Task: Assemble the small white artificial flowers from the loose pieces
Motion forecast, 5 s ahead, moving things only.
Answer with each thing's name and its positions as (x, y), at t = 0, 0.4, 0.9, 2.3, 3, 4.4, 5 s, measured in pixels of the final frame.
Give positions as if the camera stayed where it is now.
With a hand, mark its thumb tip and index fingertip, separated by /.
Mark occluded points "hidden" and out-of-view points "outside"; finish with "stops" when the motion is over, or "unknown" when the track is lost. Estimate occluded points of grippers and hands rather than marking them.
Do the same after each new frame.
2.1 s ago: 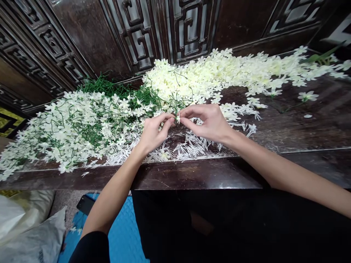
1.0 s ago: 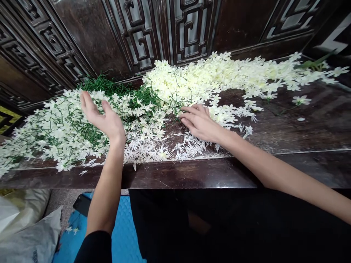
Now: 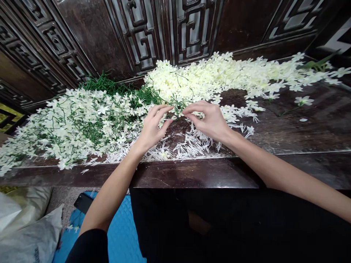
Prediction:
small white blossom: (173, 117) (169, 117) (168, 111) (176, 121) (177, 123) (181, 118) (181, 121)
white plastic stamen: hidden (187, 109) (187, 111) (178, 119) (178, 120) (181, 118) (182, 121)
left hand: (171, 120)/(175, 108) (169, 115)/(170, 108) (167, 114)/(170, 108) (178, 121)/(177, 119) (179, 122)/(178, 120) (177, 120)/(175, 116) (174, 119)/(177, 119)
right hand: (186, 116)/(179, 117) (186, 111)/(183, 107) (189, 114)/(184, 111) (180, 123)/(180, 122) (179, 125)/(176, 124) (178, 120)/(181, 120) (181, 121)/(182, 122)

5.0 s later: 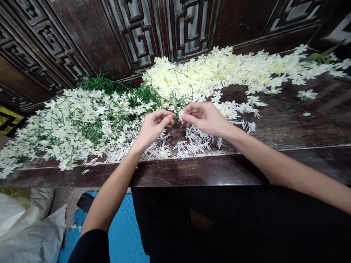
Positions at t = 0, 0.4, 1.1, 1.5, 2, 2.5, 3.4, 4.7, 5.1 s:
white plastic stamen: hidden hidden hidden hidden hidden hidden (190, 114) (180, 115) (177, 116)
left hand: (174, 117)/(176, 117) (175, 120)/(177, 122) (176, 122)/(178, 125) (175, 122)/(178, 125) (172, 116)/(177, 118) (146, 100)/(140, 101) (163, 127)/(175, 119) (175, 119)/(169, 115) (173, 119)/(170, 115)
right hand: (180, 118)/(182, 120) (179, 120)/(180, 121) (180, 121)/(180, 124) (181, 122)/(180, 125) (182, 112)/(182, 114) (185, 123)/(187, 127) (193, 120)/(192, 125) (179, 121)/(177, 116) (178, 121)/(177, 118)

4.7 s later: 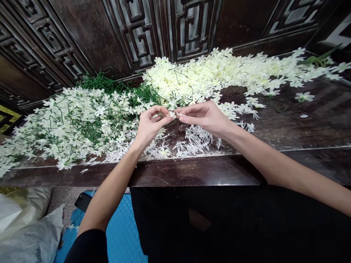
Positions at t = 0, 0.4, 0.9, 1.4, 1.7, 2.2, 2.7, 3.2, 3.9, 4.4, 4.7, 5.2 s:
small white blossom: (172, 114) (173, 117) (175, 118) (177, 117) (177, 119) (180, 121) (180, 120) (182, 115) (183, 115) (183, 113) (181, 116) (180, 117)
green stem with one white flower: hidden hidden hidden hidden hidden hidden hidden (174, 114) (174, 115) (179, 122) (175, 128) (180, 129)
left hand: (174, 119)/(169, 115) (173, 119)/(170, 115) (178, 120)/(179, 113) (178, 119)/(177, 108) (178, 120)/(177, 111) (178, 121)/(178, 112) (178, 122)/(176, 112) (173, 119)/(173, 115) (173, 118)/(175, 121) (172, 119)/(177, 123) (174, 120)/(176, 120) (176, 120)/(180, 123)
right hand: (179, 121)/(177, 116) (178, 121)/(177, 118) (177, 121)/(176, 118) (177, 121)/(177, 119) (177, 123)/(178, 118) (175, 130)/(177, 120) (176, 125)/(181, 123) (178, 119)/(182, 116) (181, 117)/(183, 116) (182, 116)/(183, 115) (181, 118)/(181, 118) (180, 120)/(180, 121)

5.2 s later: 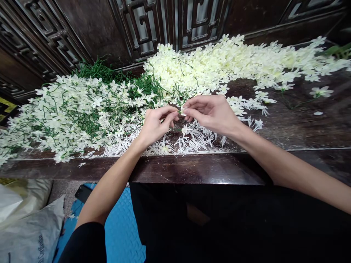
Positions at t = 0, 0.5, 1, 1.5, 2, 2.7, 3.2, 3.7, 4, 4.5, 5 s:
small white blossom: (183, 110) (184, 112) (184, 114) (184, 113) (183, 115) (182, 115) (182, 116) (185, 106) (184, 108) (197, 93) (200, 92)
green stem with one white flower: (183, 123) (180, 128) (180, 128) (179, 128) (181, 127) (181, 127) (181, 127) (177, 120) (182, 120) (175, 123) (176, 124)
left hand: (178, 114)/(183, 117) (178, 115)/(180, 118) (178, 116)/(181, 119) (178, 116)/(181, 119) (176, 117)/(180, 121) (176, 116)/(179, 120) (174, 116)/(179, 119) (171, 108)/(176, 108) (175, 110)/(180, 110) (173, 106)/(176, 107) (174, 108)/(177, 108)
right hand: (184, 114)/(183, 115) (184, 115)/(182, 115) (186, 117)/(183, 118) (185, 115)/(183, 119) (184, 116)/(183, 122) (182, 117)/(180, 120) (180, 118)/(181, 120) (185, 107)/(185, 106) (184, 111)/(183, 112) (194, 94)/(196, 96) (195, 97)/(197, 98)

